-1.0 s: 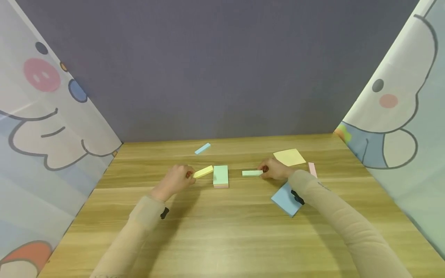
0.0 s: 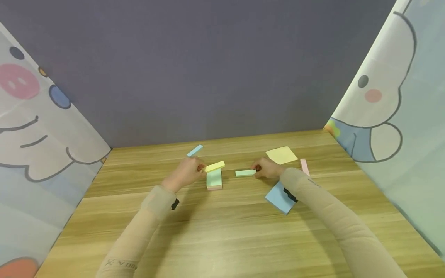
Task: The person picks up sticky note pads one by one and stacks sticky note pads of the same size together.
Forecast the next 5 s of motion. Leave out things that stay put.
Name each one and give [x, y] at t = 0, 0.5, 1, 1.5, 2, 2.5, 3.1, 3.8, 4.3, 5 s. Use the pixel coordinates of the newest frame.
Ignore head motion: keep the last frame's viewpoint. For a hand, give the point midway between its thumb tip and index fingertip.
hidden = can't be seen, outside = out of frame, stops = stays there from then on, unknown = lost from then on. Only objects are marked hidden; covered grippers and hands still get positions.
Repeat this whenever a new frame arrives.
narrow yellow sticky note pad: [214, 167] [221, 167] [228, 167] [231, 168] [236, 168] [241, 166] [243, 165] [246, 165] stops
left hand: [204, 173] [212, 173] [219, 172] [222, 174] [227, 173] [231, 171] [231, 171] [237, 170] stops

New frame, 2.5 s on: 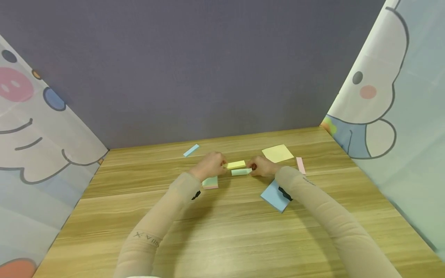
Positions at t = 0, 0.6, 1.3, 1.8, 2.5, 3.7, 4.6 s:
left hand: [226, 170] [226, 170] [232, 169] [234, 168] [233, 170] [234, 173] [233, 176]

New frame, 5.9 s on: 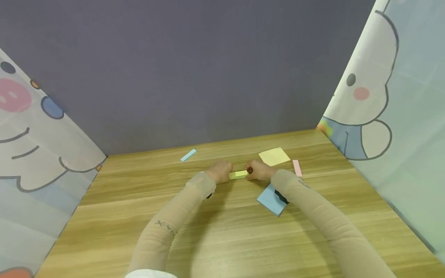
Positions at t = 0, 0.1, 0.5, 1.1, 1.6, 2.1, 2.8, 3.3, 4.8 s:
left hand: [228, 180] [228, 179] [228, 179] [229, 179] [228, 179] [228, 178] [227, 179] [219, 166] [178, 159]

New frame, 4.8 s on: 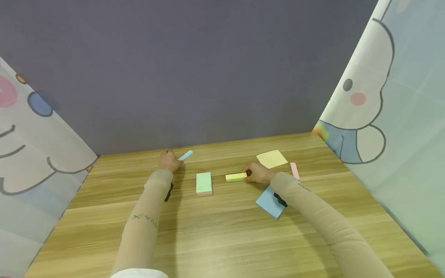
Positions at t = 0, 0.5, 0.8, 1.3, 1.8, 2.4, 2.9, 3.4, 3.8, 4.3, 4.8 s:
narrow blue sticky note pad: [185, 156] [185, 157] [185, 156] [185, 156] [185, 156] [185, 157] [188, 157] [190, 157] [192, 157] [196, 157] [201, 157]
left hand: [174, 160] [174, 162] [174, 163] [175, 162] [175, 162] [176, 163] [179, 163] [180, 161] [183, 163] [187, 162] [193, 162]

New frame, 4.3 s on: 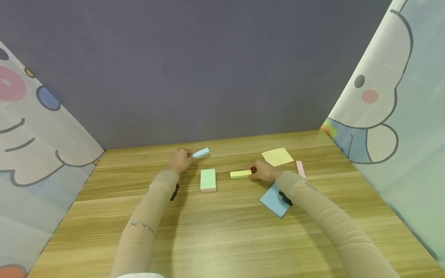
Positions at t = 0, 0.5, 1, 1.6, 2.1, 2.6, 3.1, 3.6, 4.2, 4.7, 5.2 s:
narrow blue sticky note pad: [200, 154] [206, 154] [210, 155] [219, 155] [225, 156] [230, 157] [233, 162] [236, 166] [236, 168] stops
left hand: [192, 158] [198, 159] [202, 159] [210, 159] [216, 160] [222, 161] [225, 166] [228, 169] [229, 171] stops

